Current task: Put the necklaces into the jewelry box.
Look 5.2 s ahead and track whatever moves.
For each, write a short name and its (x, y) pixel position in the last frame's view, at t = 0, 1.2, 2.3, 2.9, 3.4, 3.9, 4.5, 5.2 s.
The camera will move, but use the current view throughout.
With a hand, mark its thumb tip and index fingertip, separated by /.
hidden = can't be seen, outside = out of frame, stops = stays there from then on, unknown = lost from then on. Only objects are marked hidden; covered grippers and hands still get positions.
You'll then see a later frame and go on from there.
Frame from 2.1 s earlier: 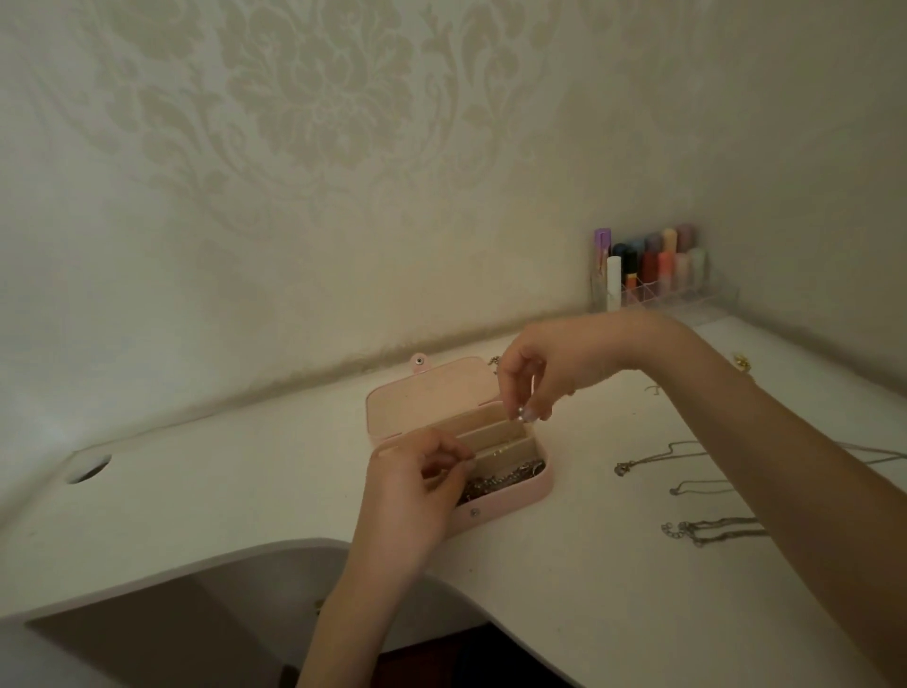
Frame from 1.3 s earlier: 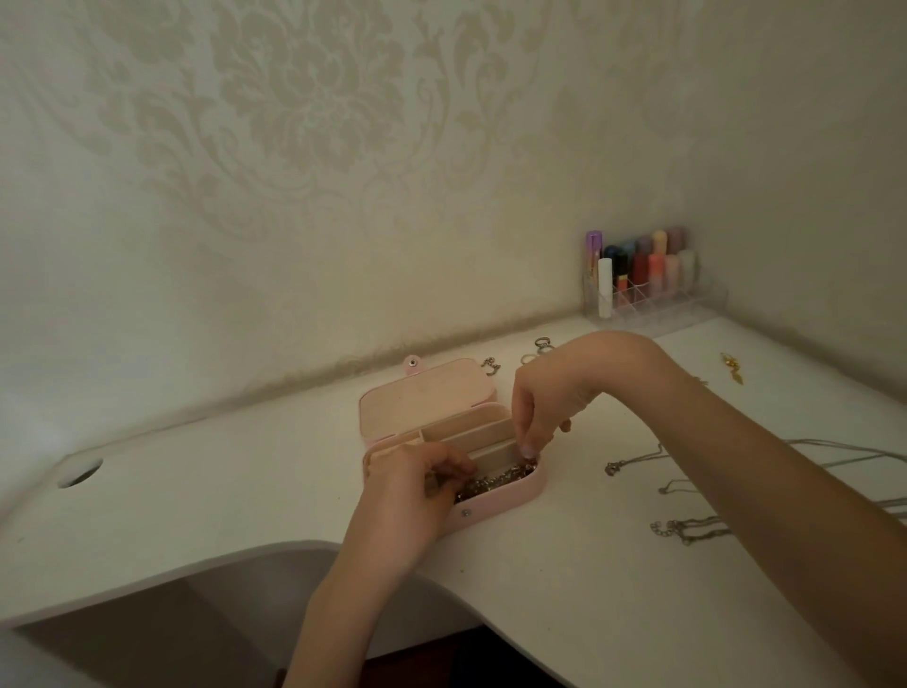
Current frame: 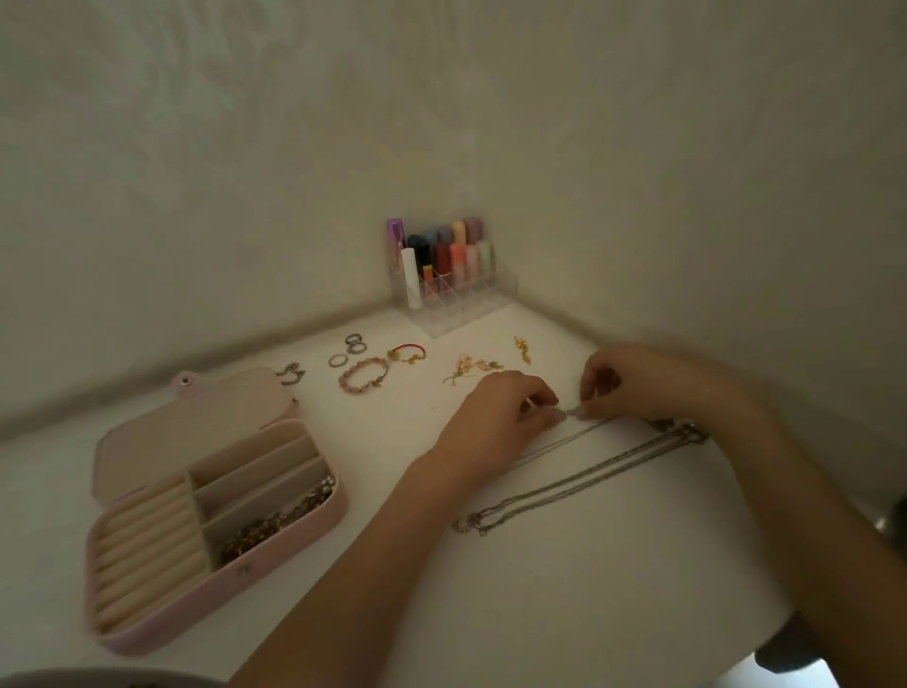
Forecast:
thin silver chain necklace: (571, 411) (521, 343) (277, 354) (287, 338) (225, 378) (139, 397) (245, 527) hidden
left hand: (561, 407)/(556, 400) (448, 341)/(472, 358) (229, 455)/(240, 470) (224, 455)/(234, 459) (250, 517)/(252, 493) (194, 447)/(202, 435) (269, 513)/(281, 501) (410, 439)/(435, 423)
right hand: (571, 412)/(586, 401) (573, 338)/(569, 345) (407, 231)/(405, 226) (335, 195)/(330, 187) (242, 229)/(229, 222) (237, 299)/(234, 298) (302, 471)/(302, 466) (572, 385)/(559, 382)

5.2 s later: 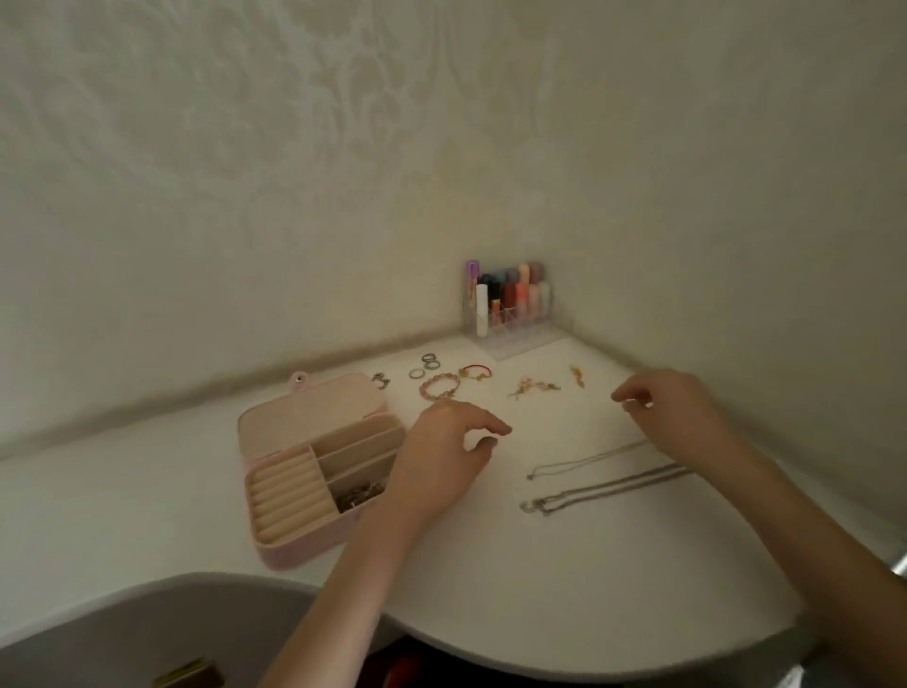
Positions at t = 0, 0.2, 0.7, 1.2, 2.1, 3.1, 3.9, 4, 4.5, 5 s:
fine silver pendant necklace: (595, 457) (595, 457) (652, 432) (670, 433) (562, 420) (393, 356) (360, 400) (368, 397) (388, 465) hidden
left hand: (490, 433)/(510, 422) (575, 430)/(595, 424) (592, 445)/(610, 440) (584, 441)/(604, 439) (526, 385)/(531, 379) (349, 420)/(358, 420) (362, 432)/(356, 395) (360, 429)/(358, 408) (367, 475)/(388, 469) (354, 463)/(364, 456)
right hand: (625, 404)/(613, 402) (689, 443)/(686, 446) (691, 439)/(709, 456) (715, 439)/(709, 442) (540, 349)/(531, 337) (388, 272)/(376, 260) (337, 364)/(323, 356) (370, 366)/(356, 359) (416, 444)/(403, 445) (420, 405)/(415, 412)

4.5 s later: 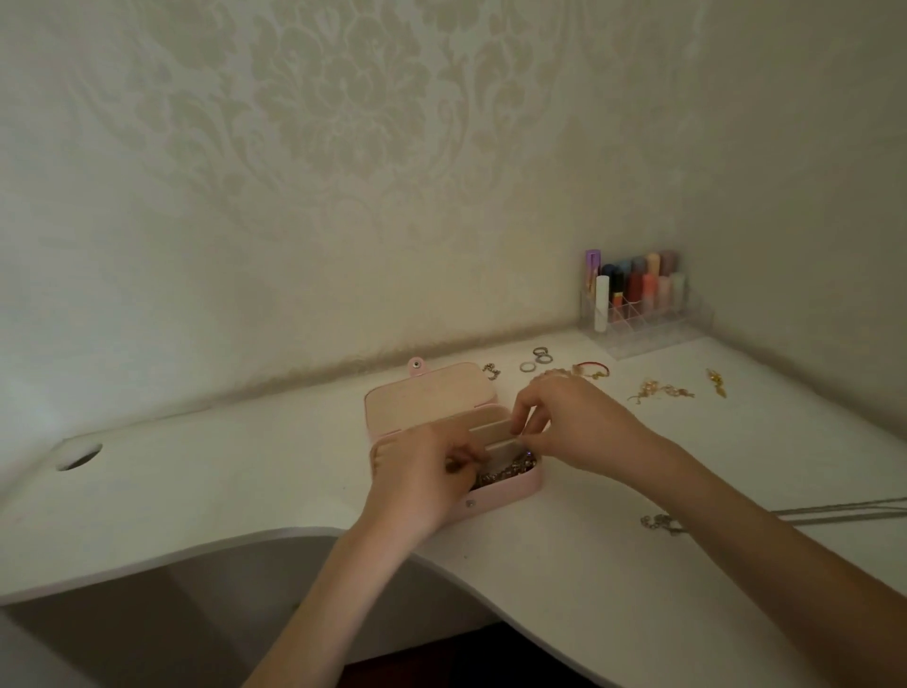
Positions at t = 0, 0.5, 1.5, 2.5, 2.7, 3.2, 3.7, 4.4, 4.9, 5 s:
thick double-strand silver necklace: (808, 515) (808, 515) (867, 511) (799, 494) (756, 492) (619, 362) (518, 344) (484, 351) (503, 438) (497, 448)
left hand: (475, 464)/(495, 461) (462, 450)/(472, 445) (782, 555)/(784, 509) (742, 437)/(726, 400) (752, 412)/(740, 391) (555, 433)/(575, 426) (483, 432)/(485, 431) (484, 423)/(475, 409) (473, 475)/(485, 473) (473, 472)/(483, 464)
right hand: (523, 439)/(511, 439) (530, 400)/(525, 407) outside (784, 382)/(754, 351) (728, 364)/(699, 331) (675, 266)/(654, 255) (524, 267)/(506, 255) (482, 293)/(460, 276) (503, 408)/(494, 391) (497, 421)/(493, 404)

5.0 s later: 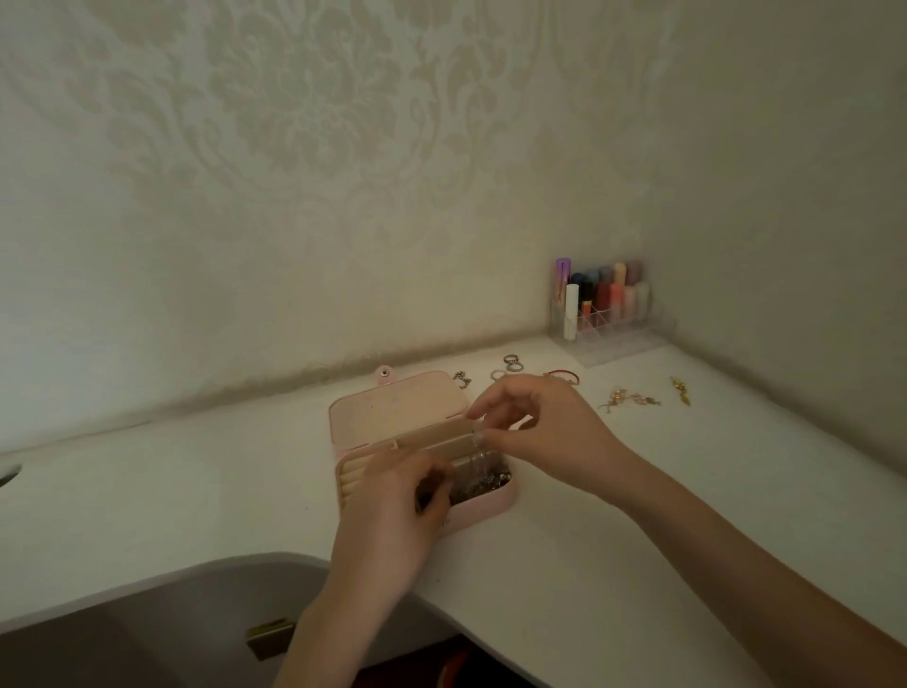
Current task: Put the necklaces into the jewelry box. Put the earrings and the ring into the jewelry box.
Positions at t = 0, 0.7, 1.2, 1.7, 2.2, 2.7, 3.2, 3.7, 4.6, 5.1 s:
thick double-strand silver necklace: (475, 465) (485, 481) hidden hidden hidden hidden hidden hidden hidden hidden
pink beaded bracelet: (523, 391) (523, 391) (523, 391) (523, 391) (523, 391) (518, 392) (490, 427) (442, 427) (457, 465) (459, 467)
left hand: (447, 488)/(457, 479) (494, 501)/(490, 502) (466, 471)/(485, 456) (437, 477)/(449, 479) (439, 473)/(450, 477) (438, 470)/(447, 473) (448, 449)/(438, 412) (427, 448)/(425, 440) (432, 473)/(438, 468) (434, 471)/(440, 472)
right hand: (472, 435)/(468, 417) (595, 384)/(583, 377) (534, 393)/(522, 386) (477, 456)/(485, 458) (482, 462)/(500, 468) (516, 387)/(501, 389) (469, 397)/(469, 394) (453, 410)/(455, 400) (486, 457)/(474, 458) (484, 454)/(476, 458)

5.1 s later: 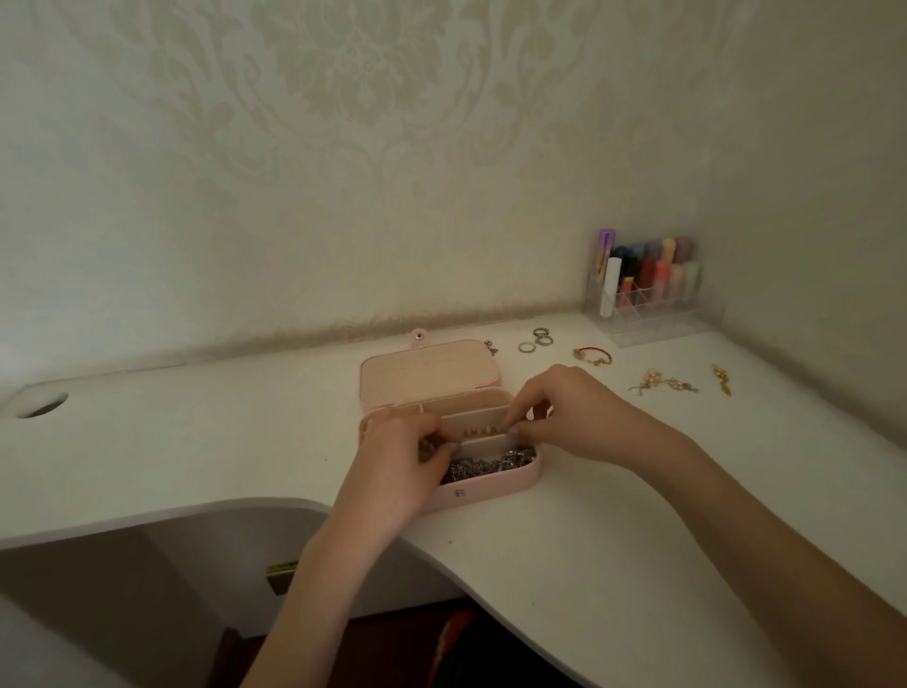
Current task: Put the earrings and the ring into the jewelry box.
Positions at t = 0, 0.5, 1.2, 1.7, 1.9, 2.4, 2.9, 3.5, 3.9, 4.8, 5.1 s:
pink jewelry box: (446, 426) (442, 426) (422, 431) stops
pink beaded bracelet: (480, 433) (457, 425) stops
red cord bracelet with gold charms: (592, 355) (575, 364) (516, 399) (456, 394) (451, 398) (469, 412) (435, 433) stops
silver link bracelet: (490, 346) (490, 346) (490, 346) (490, 346) (490, 346) (490, 346) (490, 346) (481, 342) (461, 352) (431, 407) (433, 408)
left hand: (454, 436)/(460, 438) (455, 438)/(455, 435) (499, 413)/(507, 414) (446, 366)/(458, 373) (435, 371)/(441, 368) (444, 407)/(458, 406) (439, 418)/(440, 417) (426, 426)/(432, 426) (422, 417)/(425, 400) (419, 418)/(424, 419) (421, 418)/(426, 417)
right hand: (506, 424)/(497, 427) (602, 375)/(578, 371) (501, 354)/(498, 335) (464, 395)/(447, 394) (480, 397)/(473, 385) (495, 402)/(477, 397) (518, 360)/(492, 340) (504, 335)/(503, 333) (491, 325)/(463, 331) (455, 406)/(462, 404) (457, 405)/(462, 407)

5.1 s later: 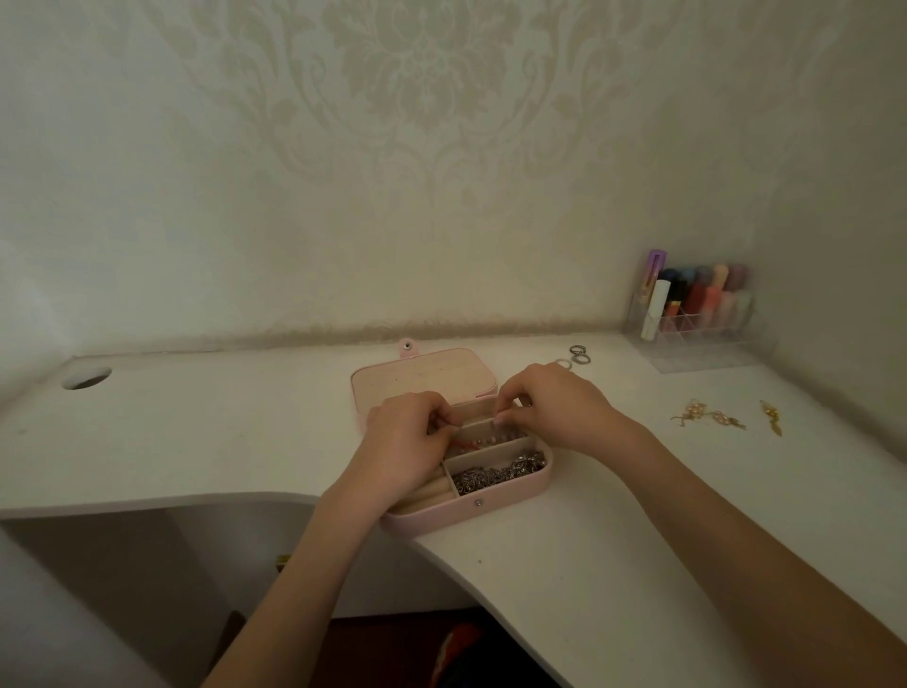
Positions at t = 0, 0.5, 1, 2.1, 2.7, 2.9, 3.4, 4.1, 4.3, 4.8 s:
silver link bracelet: (478, 423) (479, 424) (482, 420) (484, 425) (485, 440) (485, 440) (485, 440) (485, 440) hidden hidden
small dangling earring: (727, 420) (727, 420) (727, 420) (727, 420) (727, 420) (727, 420) (719, 409) (626, 387) (535, 403) (509, 414)
left hand: (454, 428)/(460, 428) (456, 429)/(461, 433) (459, 425)/(468, 422) (461, 436)/(471, 433) (448, 437)/(472, 424) (450, 436)/(472, 424) (459, 432)/(470, 425) (459, 423)/(472, 396) (536, 429)/(524, 391) (488, 406)/(489, 401)
right hand: (491, 418)/(497, 421) (493, 420)/(501, 429) (493, 402)/(503, 412) (505, 414)/(503, 412) (596, 358)/(572, 345) (601, 368)/(578, 346) (722, 406)/(713, 396) (626, 377)/(619, 376) (542, 401)/(535, 395) (513, 423)/(508, 406)

